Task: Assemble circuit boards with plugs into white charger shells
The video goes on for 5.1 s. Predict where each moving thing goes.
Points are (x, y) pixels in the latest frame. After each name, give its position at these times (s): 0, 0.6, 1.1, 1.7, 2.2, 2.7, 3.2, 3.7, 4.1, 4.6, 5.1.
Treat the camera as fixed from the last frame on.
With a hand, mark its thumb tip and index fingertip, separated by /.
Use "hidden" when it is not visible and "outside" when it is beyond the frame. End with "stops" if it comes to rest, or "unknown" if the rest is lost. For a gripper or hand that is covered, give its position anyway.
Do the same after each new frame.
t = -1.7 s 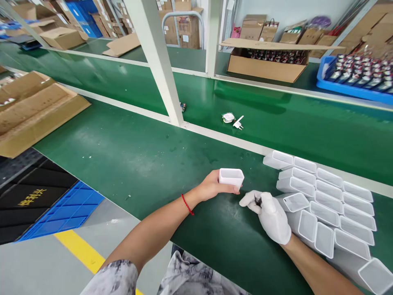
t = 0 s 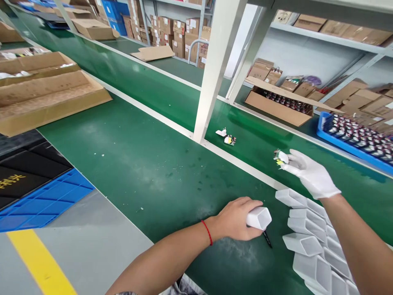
white charger shell: (259, 218) (260, 213) (258, 219) (261, 222) (259, 222) (260, 223) (260, 227) (258, 217) (269, 219) (271, 222) (274, 231)
circuit board with plug: (281, 158) hidden (362, 239) (328, 237) (319, 237) (319, 237) (321, 239) (300, 218) (324, 226) (318, 223) (320, 227)
left hand: (264, 234)/(264, 206) (273, 236)/(264, 202) (271, 242)/(271, 210) (271, 243)/(276, 214) (269, 244)/(272, 214) (272, 247)/(274, 216) (270, 251)/(275, 220) (277, 239)/(258, 203) (269, 223)/(271, 202) (270, 219)/(269, 202) (266, 221)/(272, 206)
right hand: (278, 160)/(284, 152) (312, 241)/(337, 205) (296, 235)/(294, 214) (293, 237)/(289, 214) (291, 238)/(288, 214) (294, 239)/(288, 212) (291, 241)/(282, 214) (279, 227)/(279, 215) (277, 222)/(260, 208) (269, 221)/(263, 220) (271, 221)/(262, 224)

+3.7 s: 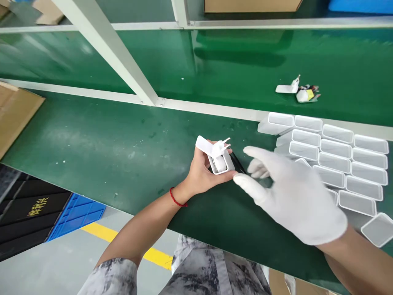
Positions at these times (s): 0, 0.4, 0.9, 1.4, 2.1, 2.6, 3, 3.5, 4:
white charger shell: (219, 163) (226, 162) (231, 164) (233, 173) (231, 171) (227, 165) (227, 165) (242, 155) (249, 158)
circuit board with plug: (217, 152) (229, 152) (230, 153) (234, 159) (230, 159) (228, 149) (229, 147) (256, 127) (246, 130)
left hand: (238, 180)/(220, 148) (224, 167)/(230, 141) (226, 162)/(235, 142) (223, 165)/(234, 145) (223, 164)/(231, 145) (216, 155)/(229, 146) (216, 151)/(230, 148) (208, 151)/(222, 141) (220, 155)/(226, 168)
right hand: (235, 167)/(242, 153) (228, 164)/(217, 153) (224, 164)/(225, 165) (221, 164)/(225, 169) (221, 164)/(221, 167) (228, 162)/(217, 164) (232, 158)/(217, 161) (252, 139)/(237, 140) (253, 137)/(231, 143)

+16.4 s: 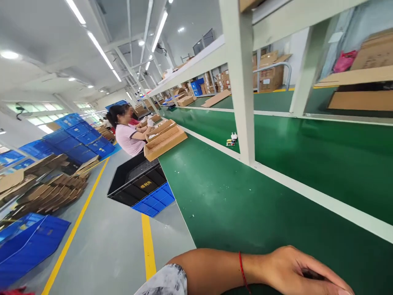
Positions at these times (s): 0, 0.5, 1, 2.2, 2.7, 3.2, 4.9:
left hand: outside outside (356, 288)/(347, 294) outside outside outside/(366, 288) outside/(344, 261)

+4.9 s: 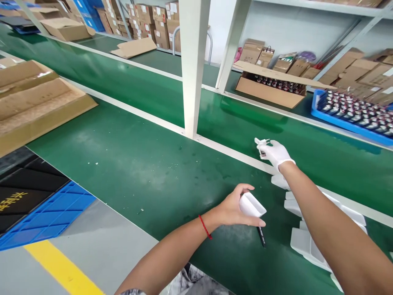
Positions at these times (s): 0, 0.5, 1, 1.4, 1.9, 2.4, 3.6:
white charger shell: (252, 206) (257, 209) (263, 207) (264, 205) (255, 201) (253, 199) (253, 198)
circuit board with plug: hidden (284, 172) (270, 183) (278, 189) (258, 197) (257, 197) (252, 191)
left hand: (265, 226)/(253, 190) (266, 218)/(257, 192) (262, 217)/(256, 191) (262, 223)/(257, 190) (261, 220)/(257, 189) (259, 217)/(257, 189) (259, 215)/(253, 187)

